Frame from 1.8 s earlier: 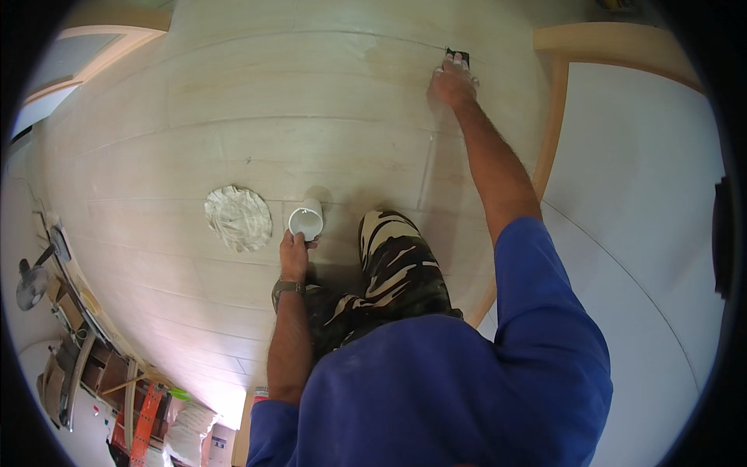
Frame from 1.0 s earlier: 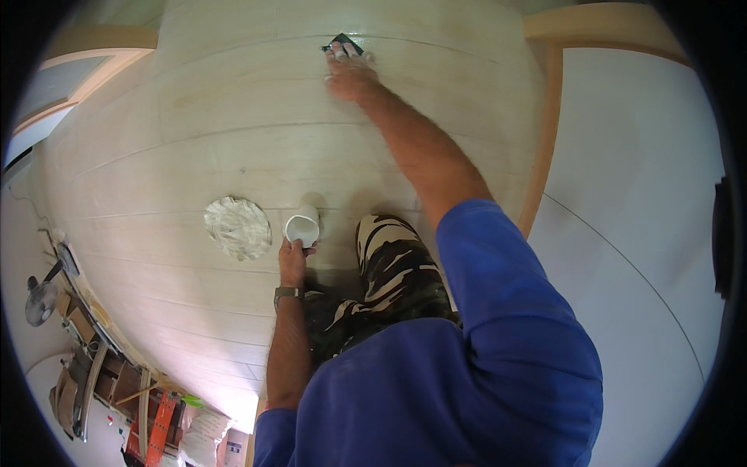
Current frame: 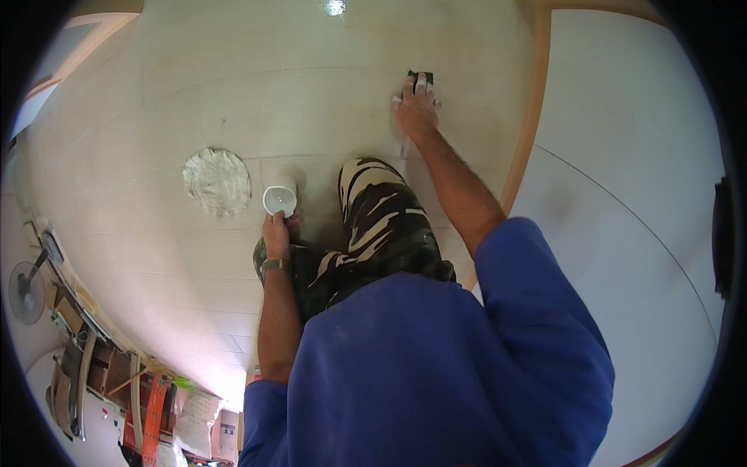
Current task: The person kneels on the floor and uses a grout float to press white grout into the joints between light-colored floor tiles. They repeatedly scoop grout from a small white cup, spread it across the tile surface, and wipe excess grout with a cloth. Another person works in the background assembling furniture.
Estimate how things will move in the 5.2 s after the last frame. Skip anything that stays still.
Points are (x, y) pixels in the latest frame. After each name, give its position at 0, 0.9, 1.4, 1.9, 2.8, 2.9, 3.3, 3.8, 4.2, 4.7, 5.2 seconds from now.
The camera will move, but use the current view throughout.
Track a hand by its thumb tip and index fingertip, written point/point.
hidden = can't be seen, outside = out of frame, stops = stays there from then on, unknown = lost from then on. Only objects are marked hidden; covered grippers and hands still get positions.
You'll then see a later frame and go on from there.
black grout scraper: (420, 81) (423, 85) (424, 82) (419, 104) (427, 90) (423, 80) (421, 82) (409, 112) (383, 102) (381, 113) (398, 114)
left hand: (280, 211)/(286, 204) (284, 220)/(289, 217) (265, 252)/(249, 252) (269, 238)/(255, 242) stops
right hand: (397, 107)/(413, 83) (397, 106)/(414, 82) (397, 102)/(414, 78) (406, 118)/(419, 96) (420, 105)/(421, 82) (415, 100)/(417, 77) (415, 100)/(417, 78) (412, 132)/(407, 108) (382, 135)/(379, 108) (383, 142)/(377, 117) (392, 139)/(385, 114)

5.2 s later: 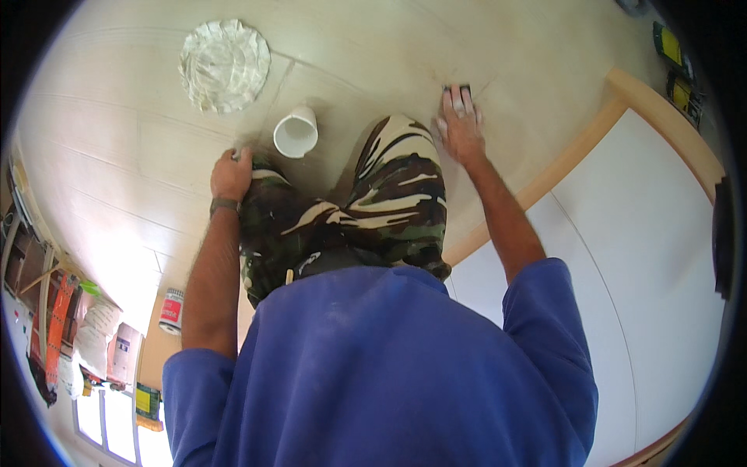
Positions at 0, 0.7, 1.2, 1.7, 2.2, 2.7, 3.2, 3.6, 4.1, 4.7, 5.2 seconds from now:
black grout scraper: (456, 95) (375, 42) (312, 8) outside outside outside outside outside outside (519, 9) (400, 51)
left hand: (247, 149)/(233, 151) (215, 109)/(191, 112) (219, 108)/(192, 110) (222, 108)/(195, 109) (219, 105)/(192, 106) (219, 108)/(193, 109) stops
right hand: (436, 113)/(443, 87) (374, 76)/(368, 46) (309, 44)/(304, 15) (292, 29)/(291, 1) (293, 30)/(292, 1) (283, 20)/outside (325, 29)/outside (322, 9)/outside outside (493, 21)/(498, 18) (397, 91)/(391, 61)

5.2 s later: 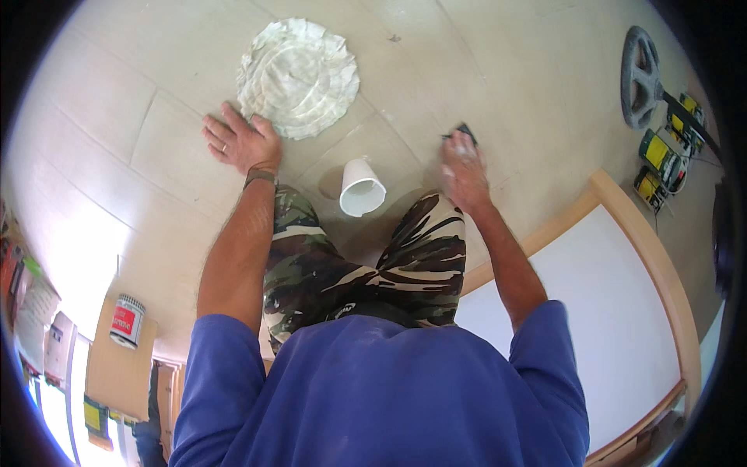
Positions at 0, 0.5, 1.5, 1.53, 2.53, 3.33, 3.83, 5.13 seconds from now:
black grout scraper: (460, 134) (406, 106) (399, 98) (397, 102) (420, 91) (384, 70) (408, 62) (488, 86)
right hand: (444, 168)/(449, 140) (389, 146)/(390, 114) (384, 145)/(386, 114) (386, 149)/(388, 117) (392, 114)/(405, 100) (374, 121)/(369, 91) (378, 103)/(378, 73) (451, 98)/(475, 81)

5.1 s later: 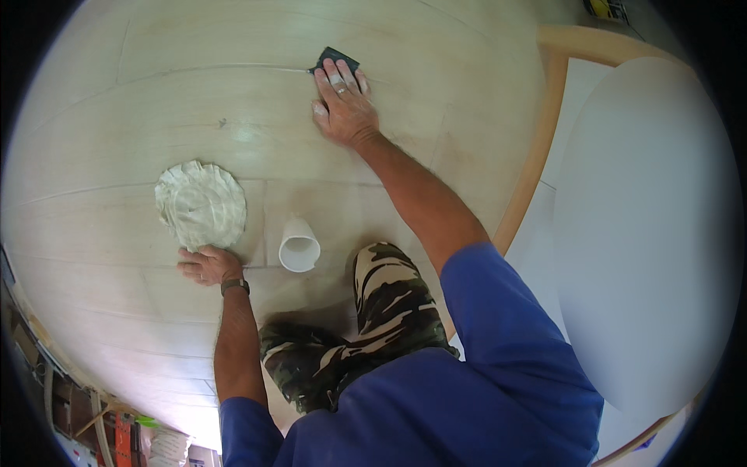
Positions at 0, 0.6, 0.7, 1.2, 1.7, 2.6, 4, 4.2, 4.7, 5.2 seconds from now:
black grout scraper: (336, 63) (501, 170) (462, 168) (458, 155) (451, 106) hidden (461, 109) (462, 104) (165, 113) (122, 99)
round white cloth pad: (201, 207) (201, 207) (201, 207) (201, 207) (201, 207) (160, 102) (160, 282) (162, 288) stops
left hand: (202, 244)/(182, 250) (247, 310)/(230, 300) (256, 339)/(239, 330) (269, 353)/(259, 348) (202, 246)/(176, 239) (173, 86)/(150, 76) (144, 273)/(134, 280) (149, 279)/(140, 288) (154, 278)/(143, 288) (157, 275)/(145, 286)
right hand: (319, 104)/(322, 71) (463, 179)/(468, 174) (443, 166)/(449, 154) (435, 163)/(447, 143) (420, 118)/(440, 99) unknown

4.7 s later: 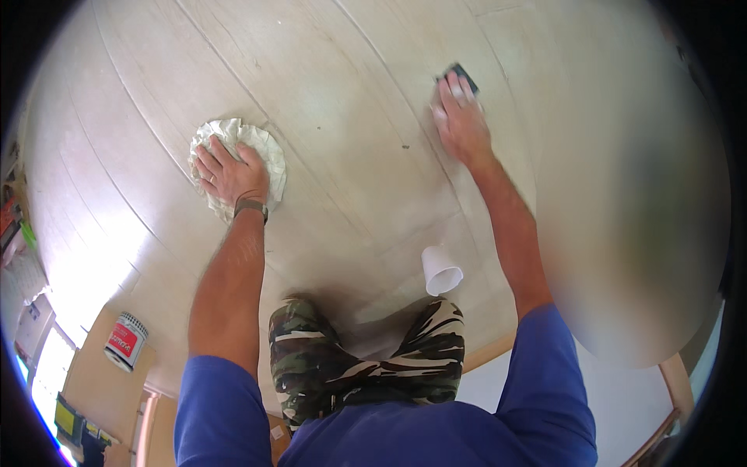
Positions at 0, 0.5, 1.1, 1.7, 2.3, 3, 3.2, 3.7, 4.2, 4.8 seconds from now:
black grout scraper: (460, 81) outside outside (266, 16) (252, 15) (233, 0) outside (222, 47) (260, 4) (264, 5)
round white cloth pad: (238, 168) (240, 165) (236, 166) (232, 165) (228, 164) (224, 162) stops
right hand: (439, 109)/(446, 83) (425, 47)/(432, 25) (447, 53)/(446, 29) (294, 52)/(292, 27) (296, 51)/(295, 24) (238, 39)/(243, 10) outside (285, 91)/(275, 59) (285, 48)/(290, 22) (279, 49)/(286, 21)

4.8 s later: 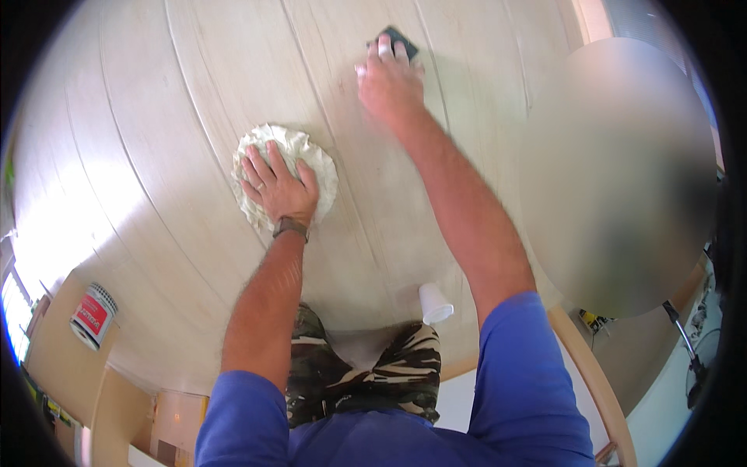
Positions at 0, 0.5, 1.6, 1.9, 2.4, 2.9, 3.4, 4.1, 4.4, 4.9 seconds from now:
black grout scraper: (394, 44) (461, 119) (530, 378) outside outside hidden hidden hidden hidden hidden
round white cloth pad: (285, 179) (288, 192) (288, 244) (288, 244) (288, 244) (288, 244) hidden hidden hidden hidden
left hand: (298, 163)/(267, 143) (275, 152)/(249, 132) outside (303, 462)/(273, 448) (251, 439)/(234, 416) (129, 461)/(133, 447) (144, 437)/(161, 421) unknown
right hand: (360, 74)/(375, 48) (400, 126)/(414, 99) (449, 286)/(456, 274) (488, 326)/(484, 315) (517, 385)/(512, 370) (547, 344)/(542, 334) unknown

